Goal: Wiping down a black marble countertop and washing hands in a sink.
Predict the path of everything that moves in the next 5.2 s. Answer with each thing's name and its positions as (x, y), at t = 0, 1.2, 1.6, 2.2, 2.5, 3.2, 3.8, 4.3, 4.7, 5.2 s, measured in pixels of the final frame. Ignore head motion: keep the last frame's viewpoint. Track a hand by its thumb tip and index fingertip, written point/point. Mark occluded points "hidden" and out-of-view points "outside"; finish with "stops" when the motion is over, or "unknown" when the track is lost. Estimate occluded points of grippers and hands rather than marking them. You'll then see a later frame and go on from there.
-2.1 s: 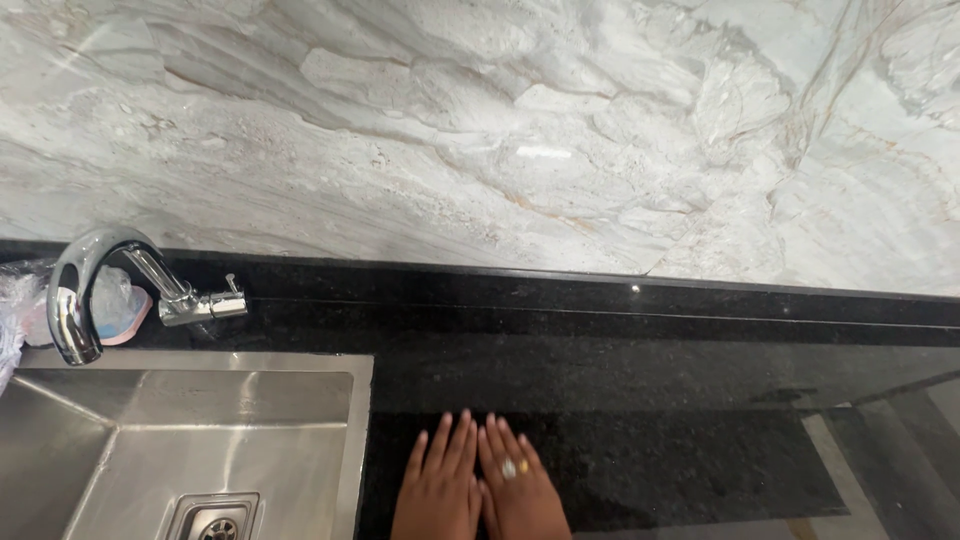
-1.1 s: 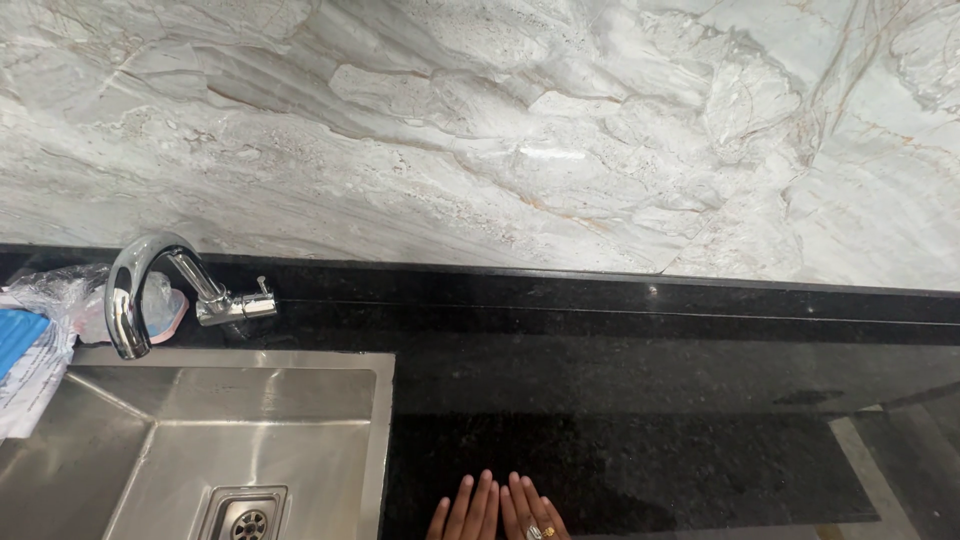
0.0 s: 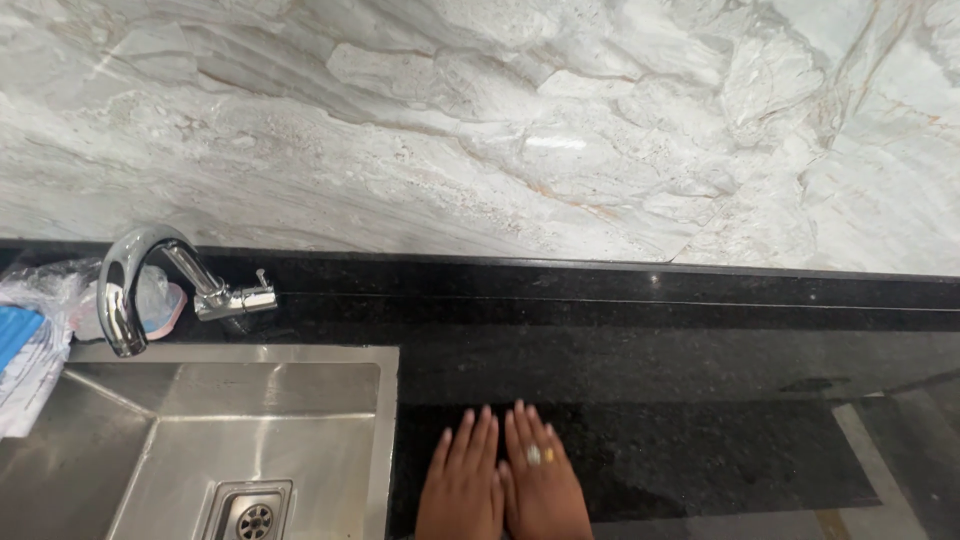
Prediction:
left hand: (500, 476)/(492, 427) (496, 438)/(483, 391) (497, 466)/(485, 415) (507, 480)/(495, 427) (500, 474)/(494, 420) (501, 458)/(496, 409) (501, 502)/(491, 447) (498, 455)/(491, 406) (501, 483)/(495, 429) (502, 521)/(497, 464)
right hand: (501, 469)/(511, 421) (497, 437)/(508, 389) (505, 475)/(515, 429) (513, 480)/(520, 429) (505, 469)/(506, 420) (505, 456)/(505, 409) (508, 497)/(508, 446) (502, 462)/(505, 413) (508, 480)/(511, 428) (512, 513)/(516, 459)

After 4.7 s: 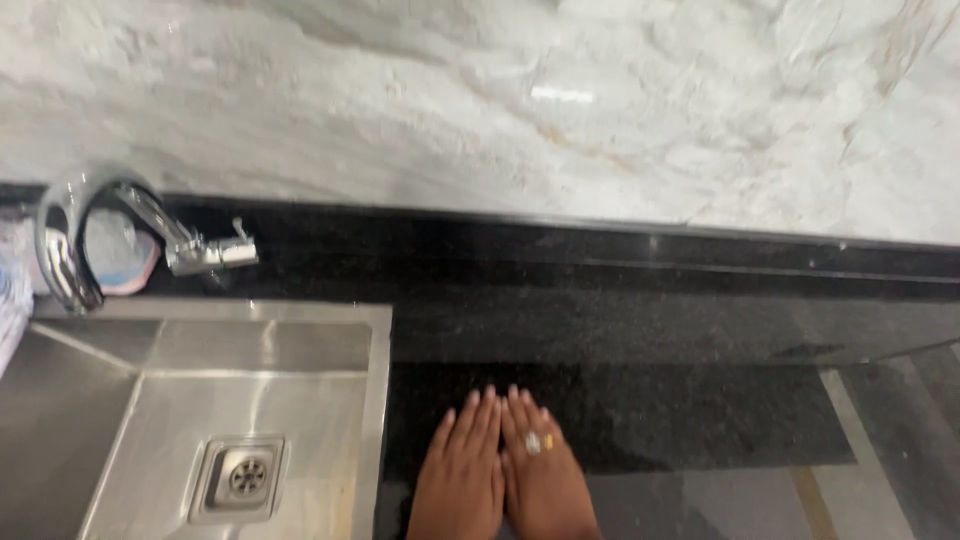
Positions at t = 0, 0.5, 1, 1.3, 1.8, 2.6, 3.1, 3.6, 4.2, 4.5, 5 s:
left hand: (497, 452)/(492, 399) (498, 490)/(493, 433) (493, 421)/(488, 368) (492, 482)/(485, 424) (488, 409)/(482, 360) (486, 408)/(477, 360) (494, 477)/(490, 422) (486, 475)/(471, 426) (417, 397)/(392, 353) (405, 421)/(359, 382) (467, 348)/(453, 305)
right hand: (503, 449)/(507, 397) (507, 481)/(512, 428) (498, 412)/(502, 364) (499, 481)/(503, 427) (494, 411)/(496, 363) (490, 409)/(500, 361) (499, 476)/(509, 423) (496, 479)/(507, 429) (433, 394)/(445, 343) (433, 438)/(435, 389) (476, 326)/(497, 284)

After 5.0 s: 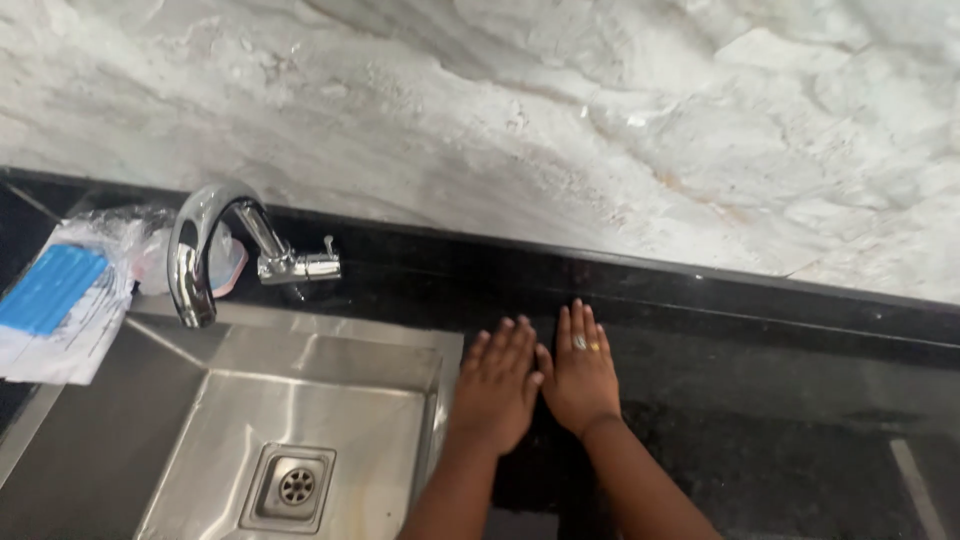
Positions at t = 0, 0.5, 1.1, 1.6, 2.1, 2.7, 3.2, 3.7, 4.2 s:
left hand: (532, 378)/(520, 331) (483, 463)/(468, 412) (556, 528)/(548, 468) (564, 454)/(556, 395) outside/(555, 491) outside/(566, 476) (575, 473)/(567, 416) (581, 501)/(569, 445) (584, 515)/(572, 454)
right hand: (540, 355)/(564, 313) (483, 455)/(487, 399) (559, 517)/(560, 466) (564, 444)/(566, 397) (565, 539)/(566, 489) (580, 536)/(581, 481) (582, 462)/(581, 416) (583, 495)/(587, 446) (586, 507)/(590, 456)

